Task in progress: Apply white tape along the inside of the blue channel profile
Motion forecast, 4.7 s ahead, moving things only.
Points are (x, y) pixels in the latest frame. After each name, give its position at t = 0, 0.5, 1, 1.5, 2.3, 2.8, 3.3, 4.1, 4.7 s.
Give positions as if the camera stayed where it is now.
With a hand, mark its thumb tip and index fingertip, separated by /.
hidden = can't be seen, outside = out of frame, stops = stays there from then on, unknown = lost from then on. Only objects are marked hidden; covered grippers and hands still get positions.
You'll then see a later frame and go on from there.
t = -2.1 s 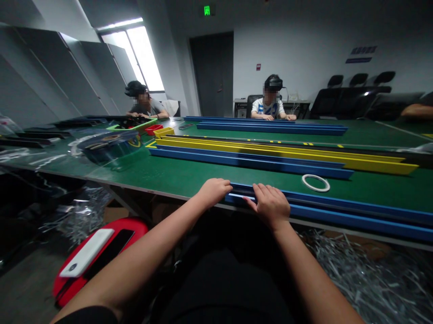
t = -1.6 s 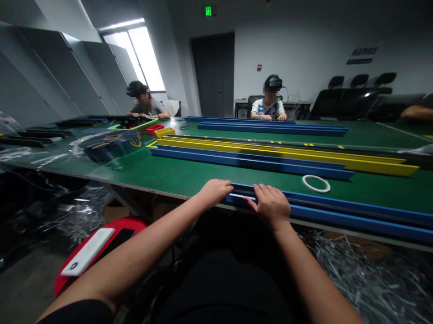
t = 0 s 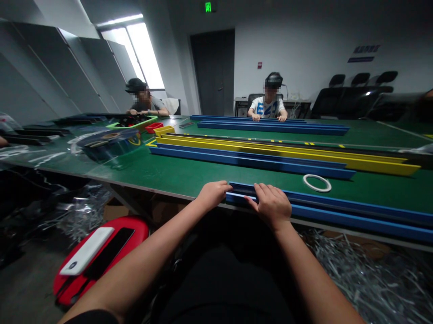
left hand: (224, 192)/(232, 190) (224, 192)/(231, 191) (233, 188)/(234, 183) (235, 189)/(240, 184) (233, 190)/(238, 186) (234, 190)/(237, 187) (233, 190)/(238, 186) (231, 190)/(237, 192) (238, 187)/(244, 186)

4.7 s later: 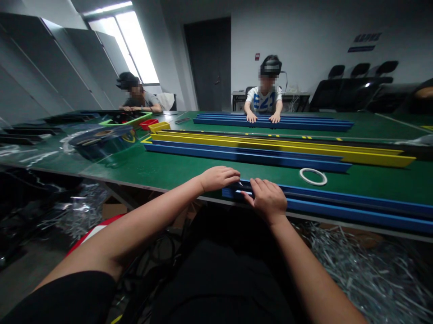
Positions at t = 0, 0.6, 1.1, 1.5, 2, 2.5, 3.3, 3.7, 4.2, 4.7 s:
long blue channel profile: (326, 205) (326, 205) (336, 208) (312, 202) (300, 201) (296, 200) stops
white tape backing strip: (242, 186) (255, 179) (277, 186) (262, 188) (256, 190) (238, 190) (235, 194) (222, 186) (216, 184) (234, 186)
left hand: (234, 182)/(239, 182) (255, 187)/(254, 164) (263, 202)/(250, 184) (207, 189)/(205, 173) (207, 184)/(209, 177) (225, 193)/(228, 186) (208, 182)/(208, 184) stops
right hand: (244, 193)/(250, 180) (261, 180)/(257, 178) (272, 181)/(273, 188) (258, 189)/(259, 191) (257, 183)/(255, 185) (240, 189)/(238, 185) (242, 184)/(236, 193) (223, 186)/(223, 186) (221, 185)/(223, 186) (237, 184)/(234, 188)

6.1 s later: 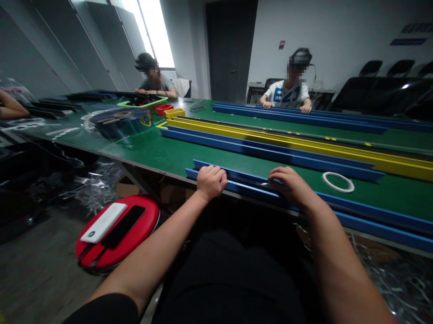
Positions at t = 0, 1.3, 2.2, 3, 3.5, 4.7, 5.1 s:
long blue channel profile: (309, 202) (309, 202) (309, 202) (297, 198) (299, 200) stops
white tape backing strip: (267, 184) (308, 192) (311, 192) (275, 186) (282, 187) (281, 185) (283, 184)
left hand: (225, 175)/(223, 178) (225, 175)/(224, 178) (298, 208)/(274, 187) (233, 189)/(229, 171) (234, 189)/(228, 170) (258, 206)/(260, 175) (289, 213)/(277, 184)
right hand: (270, 183)/(268, 185) (318, 183)/(316, 181) (317, 189)/(311, 186) (277, 183)/(279, 187) (281, 187)/(281, 190) (278, 181)/(280, 182) (283, 178)/(281, 179)

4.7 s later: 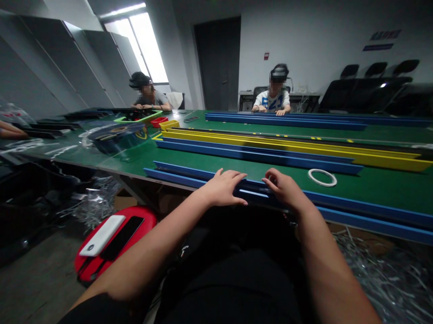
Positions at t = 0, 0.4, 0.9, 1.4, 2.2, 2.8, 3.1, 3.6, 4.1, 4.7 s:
long blue channel profile: (283, 196) (284, 197) (278, 194) (263, 192) (264, 193) (264, 193) (264, 193) (264, 193) (265, 193) (247, 189)
white tape backing strip: (267, 184) (268, 182) (264, 184) (258, 188) (261, 187) (266, 188) (268, 191) (275, 187) (285, 183) (273, 187)
left hand: (246, 205)/(247, 176) (275, 209)/(263, 183) (250, 199)/(241, 180) (219, 189)/(216, 174) (220, 188)/(217, 174) (220, 188)/(216, 174) (220, 188)/(217, 173) (254, 204)/(254, 177) (274, 204)/(256, 187) (227, 189)/(220, 174)
right hand: (263, 180)/(266, 181) (266, 177)/(266, 179) (261, 184)/(261, 186) (259, 191)/(259, 193) (266, 179)/(267, 180) (262, 190)/(266, 191) (271, 193)/(273, 195) (280, 188)/(278, 189) (280, 179)/(279, 178) (279, 191)/(279, 191)

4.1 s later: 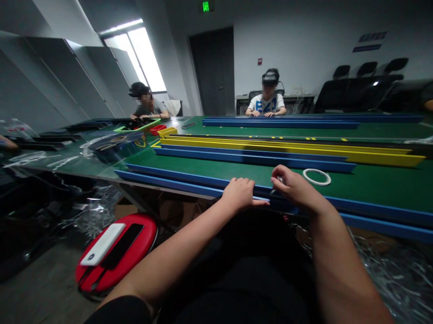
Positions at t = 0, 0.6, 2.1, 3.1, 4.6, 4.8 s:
long blue channel profile: (260, 194) (243, 192) (242, 191) (202, 184) (194, 183) (187, 181)
white tape backing strip: (277, 184) (267, 188) (273, 187) (256, 184) (268, 183) (264, 182)
left hand: (269, 205)/(251, 189) (223, 192)/(216, 178) (274, 210)/(262, 186) (220, 194)/(217, 176) (260, 204)/(249, 185) (240, 198)/(234, 180)
right hand: (272, 180)/(272, 179) (273, 191)/(273, 192) (277, 186)/(272, 185) (261, 185)/(261, 184) (272, 182)/(270, 181) (274, 182)/(270, 181)

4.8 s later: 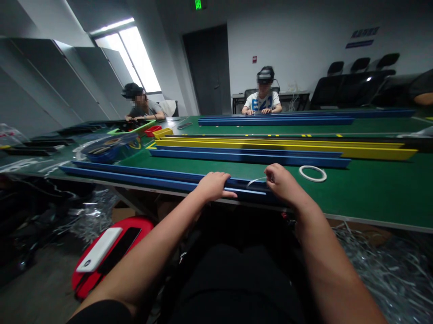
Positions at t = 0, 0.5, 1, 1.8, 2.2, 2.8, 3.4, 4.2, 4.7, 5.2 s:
long blue channel profile: (183, 182) (171, 181) (172, 182) (168, 180) (156, 178) stops
white tape backing strip: (260, 180) (253, 183) (255, 186) (264, 188) (266, 182) (265, 189) (252, 203) (295, 190) (411, 215) (411, 215)
left hand: (237, 197)/(231, 179) (220, 187)/(217, 176) (220, 185)/(217, 176) (262, 200)/(249, 182) (244, 199)/(236, 180) (239, 195)/(233, 179) (240, 195)/(233, 179) (240, 195)/(233, 179) (238, 195)/(233, 179) (219, 195)/(220, 172)
right hand: (270, 180)/(266, 179) (260, 185)/(255, 179) (265, 186)/(263, 187) (267, 188)/(268, 190) (271, 183)/(262, 181) (266, 182)/(259, 183) (252, 202)/(249, 197) (283, 182)/(272, 186) (236, 188)/(237, 182) (235, 195)/(236, 179)

